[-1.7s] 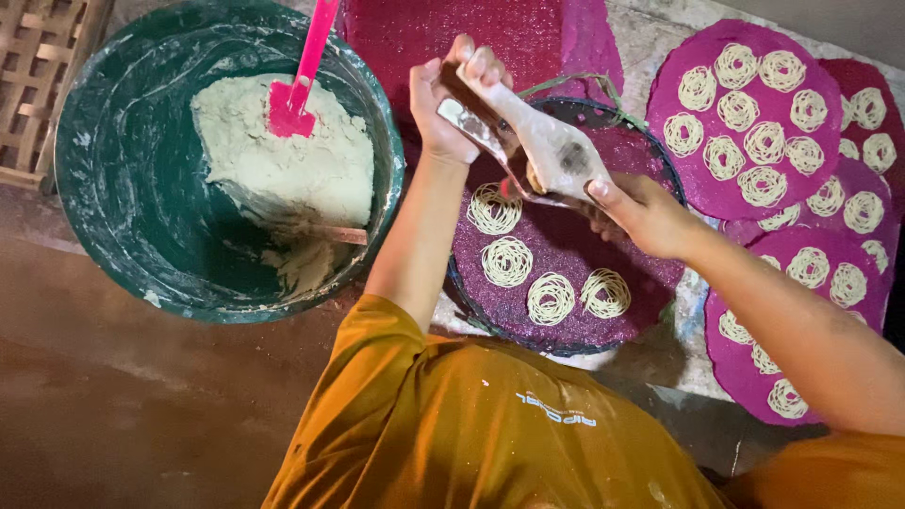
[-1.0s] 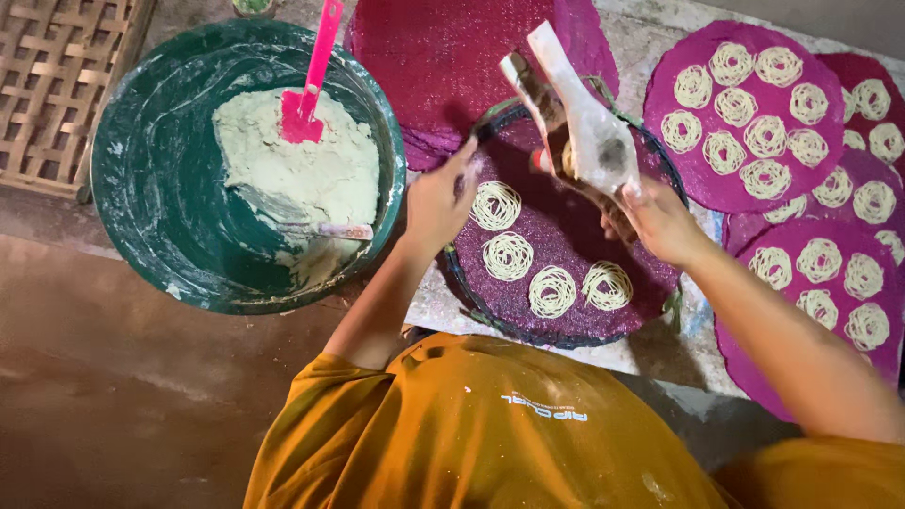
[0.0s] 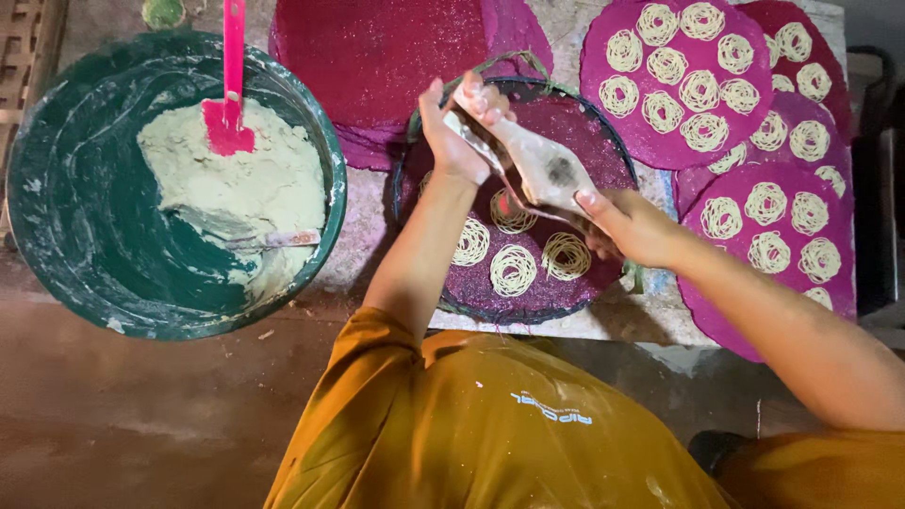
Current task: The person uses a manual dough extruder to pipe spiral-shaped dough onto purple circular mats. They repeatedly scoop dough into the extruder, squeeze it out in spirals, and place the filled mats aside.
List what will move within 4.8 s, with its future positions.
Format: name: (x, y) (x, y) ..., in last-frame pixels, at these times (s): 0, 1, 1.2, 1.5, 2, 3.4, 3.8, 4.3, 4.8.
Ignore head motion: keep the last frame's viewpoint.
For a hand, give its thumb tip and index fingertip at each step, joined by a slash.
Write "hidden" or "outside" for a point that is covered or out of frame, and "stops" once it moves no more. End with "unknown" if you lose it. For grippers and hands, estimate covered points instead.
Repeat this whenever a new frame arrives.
manual dough extruder: (544, 168) (596, 147) (600, 178) (641, 182) (637, 166) (556, 214) (399, 427) (247, 308) (119, 243)
left hand: (437, 69)/(471, 90) (510, 166)/(506, 131) (532, 125)/(552, 126) (549, 74)/(579, 101) (552, 64)/(580, 91) (567, 257)/(592, 223) (410, 401)/(400, 384) (250, 338)/(272, 324) (150, 240)/(108, 225)
right hand: (588, 193)/(590, 227) (626, 179)/(613, 204) (630, 213)/(624, 247) (678, 206)/(675, 249) (673, 192)/(671, 219) (644, 259)/(657, 175) (483, 419)/(495, 384) (359, 222)/(357, 225) (317, 236)/(305, 203)

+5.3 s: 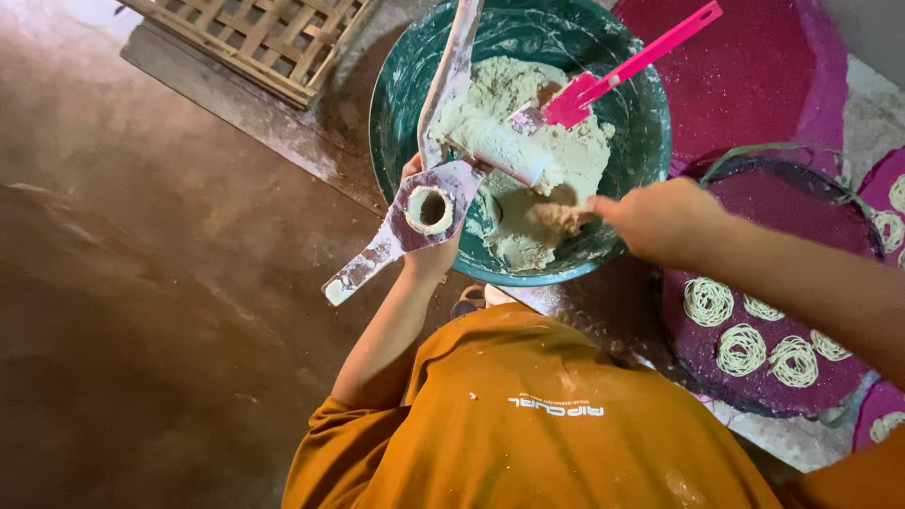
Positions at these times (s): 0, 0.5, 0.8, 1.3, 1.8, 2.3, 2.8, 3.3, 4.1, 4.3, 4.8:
manual dough extruder: (436, 191) (438, 189) (468, 194) (488, 191) (493, 196) (456, 160) (470, 148) (422, 77) (758, 383) (771, 332) outside
dough-covered metal knife: (568, 215) (544, 261) (594, 215) (586, 235) (573, 238) (572, 192) (570, 182) (527, 194) (543, 223) stops
dark round basket tray: (771, 287) (771, 287) (771, 287) (771, 287) (771, 287) (771, 287) (771, 287) (771, 287) (771, 287) (771, 287) (711, 279)
dark purple mesh mat: (772, 288) (772, 288) (772, 288) (772, 288) (772, 288) (772, 288) (772, 288) (772, 288) (772, 288) (772, 288) (713, 285)
left hand: (467, 188)/(451, 165) (468, 183)/(448, 154) (498, 183)/(475, 128) (508, 214)/(501, 165) (505, 217)/(497, 159) (492, 167)/(474, 124) (488, 161)/(477, 122) (456, 122)/(438, 78) (758, 380)/(777, 357) (709, 357)/(735, 332) (709, 150)/(701, 146)
right hand: (622, 225)/(606, 212) (574, 267)/(561, 256) (650, 222)/(623, 212) (684, 261)/(659, 238) (677, 265)/(661, 248) (655, 233)/(641, 216) (587, 208)/(572, 174) (583, 212)/(559, 177) (788, 413)/(818, 389) (830, 397)/(872, 310) (853, 442)/(847, 381)

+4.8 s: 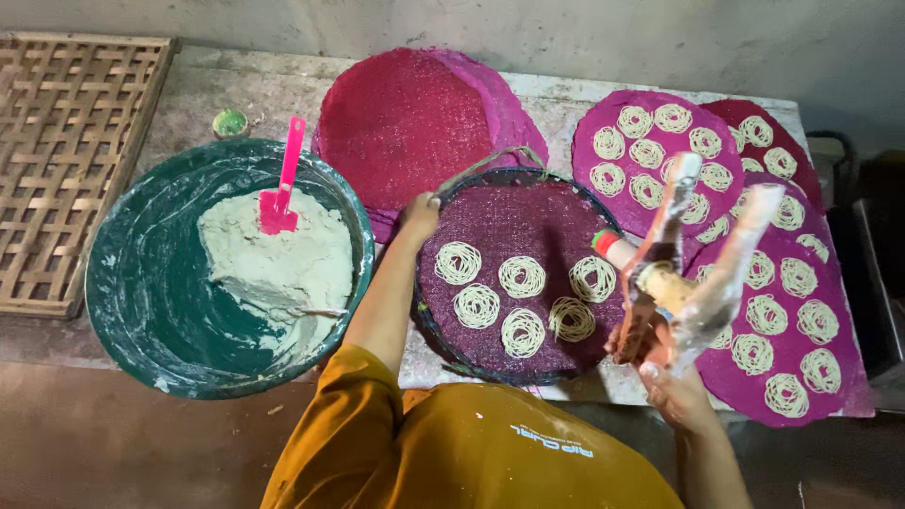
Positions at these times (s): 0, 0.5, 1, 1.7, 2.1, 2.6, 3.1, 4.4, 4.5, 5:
manual dough extruder: (679, 290) (620, 275) (519, 331) (521, 281) (513, 277) (525, 252) (551, 244) (535, 212) (536, 209) (558, 201)
left hand: (445, 185)/(443, 183) (443, 319)/(419, 294) (401, 246)/(457, 220) (412, 221)/(431, 215) (409, 209)/(427, 209) (453, 213)/(473, 212) (449, 267)/(451, 233) (441, 152)/(452, 152) (446, 143)/(462, 142) (491, 244)/(493, 198)
right hand: (643, 365)/(632, 311) (602, 351)/(601, 308) (586, 349)/(528, 368) (565, 295)/(570, 347) (560, 295)/(568, 347) (565, 277)/(557, 304) (586, 274)/(562, 294) (575, 232)/(579, 255) (573, 231)/(577, 254) (582, 223)/(575, 244)

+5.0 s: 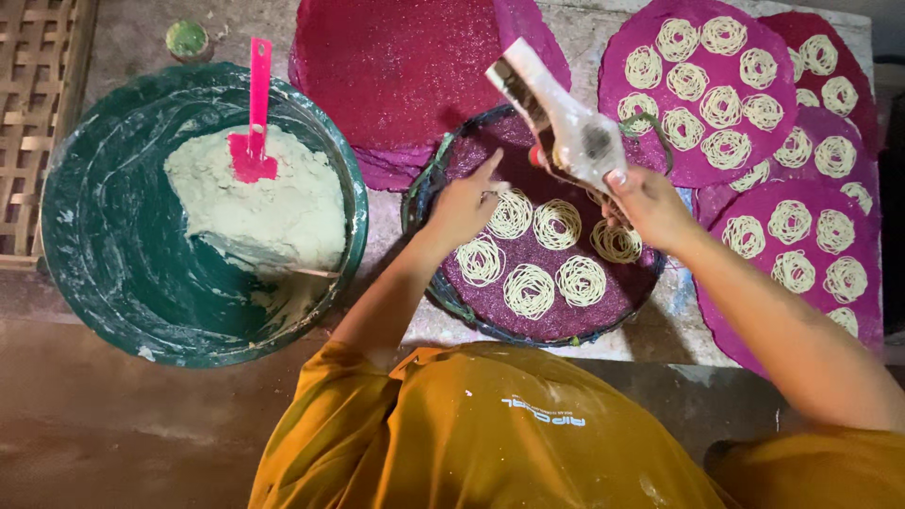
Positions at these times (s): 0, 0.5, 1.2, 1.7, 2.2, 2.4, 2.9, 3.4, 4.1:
manual dough extruder: (580, 143) (559, 148) (547, 112) (574, 97) (598, 85) (563, 128) (483, 136) (492, 129) (524, 83)
left hand: (499, 192)/(504, 138) (428, 44)/(476, 61) (436, 11)/(472, 35) (477, 26)/(531, 39) (515, 128)/(509, 81) (452, 77)/(475, 61) (362, 54)/(394, 82) (376, 60)/(398, 80) (455, 84)/(470, 85)
right hand: (606, 171)/(595, 194) (608, 158)/(599, 208) (583, 129)/(595, 163) (607, 112)/(607, 148) (627, 100)/(607, 118) (589, 136)/(578, 175) (520, 140)/(529, 147) (521, 132)/(542, 156) (545, 94)/(551, 129)

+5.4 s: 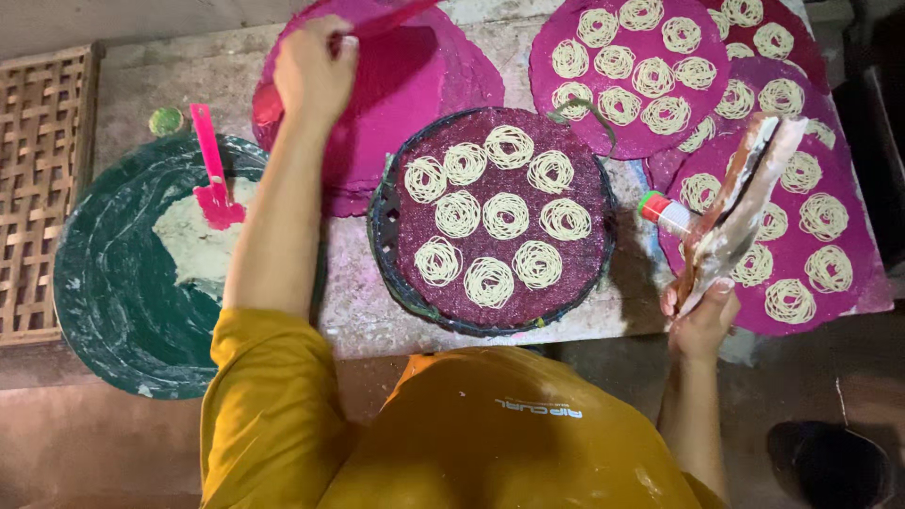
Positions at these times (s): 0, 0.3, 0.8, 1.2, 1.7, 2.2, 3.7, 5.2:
manual dough extruder: (718, 233) (722, 227) (717, 235) (471, 374) (381, 467) (294, 340) (181, 338) (163, 334)
dough-covered metal knife: (276, 298) (276, 298) (276, 298) (276, 298) (276, 298) (276, 298) (297, 324) (305, 317)
red mesh mat: (346, 40) (498, 112) (500, 211) stops
left hand: (356, 29)/(351, 17) (502, 202)/(510, 189) (508, 315)/(517, 287) (481, 367)/(483, 350) (368, 452)/(379, 422) (268, 384)/(301, 370) (203, 322)/(152, 311) (183, 316)/(124, 307)
right hand: (736, 282)/(687, 267) (738, 275)/(691, 251) (712, 280)/(681, 266) (538, 396)/(550, 339) (431, 451)/(457, 420) (405, 251)/(391, 244) (325, 314)/(331, 310) (338, 303)/(355, 291)

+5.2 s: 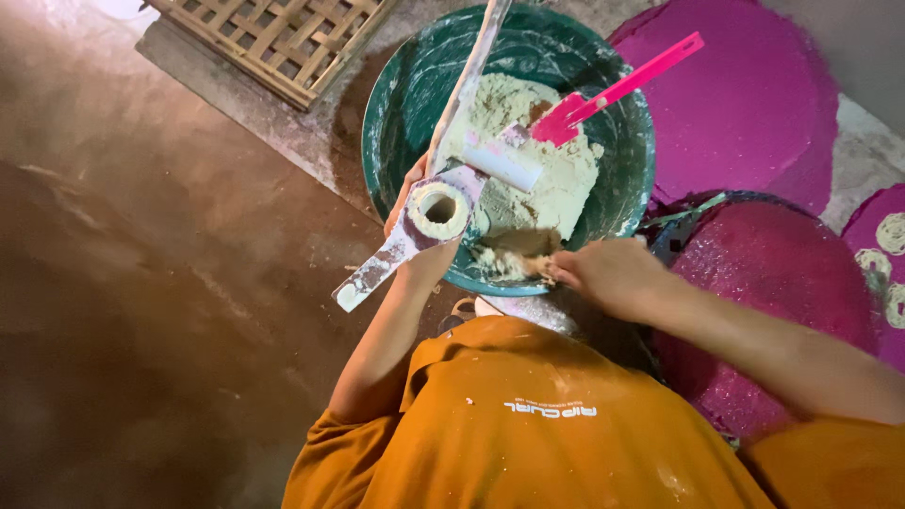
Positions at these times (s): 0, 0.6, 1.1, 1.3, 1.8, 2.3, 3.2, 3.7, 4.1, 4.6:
manual dough extruder: (444, 195) (444, 190) (488, 215) (521, 203) (470, 169) (482, 156) (470, 195) (431, 176) (428, 157) (397, 92)
dough-covered metal knife: (526, 264) (533, 254) (596, 235) (576, 212) (554, 176) (554, 188) (572, 234) (542, 207) (521, 214) (521, 225)
left hand: (471, 193)/(437, 146) (468, 190)/(435, 147) (522, 223)/(515, 164) (536, 214)/(537, 161) (497, 175)/(469, 125) (503, 157)/(446, 88) (476, 215)/(463, 146) (461, 183)/(461, 143) (458, 181)/(407, 95) (423, 117)/(406, 78)
right hand: (562, 276)/(576, 275) (560, 263)/(552, 253) (635, 231)/(601, 219) (611, 226)/(610, 215) (608, 216)/(591, 187) (581, 218)/(569, 189) (655, 251)/(639, 240) (622, 239)/(609, 214) (564, 239)/(545, 212) (543, 243)/(530, 208)

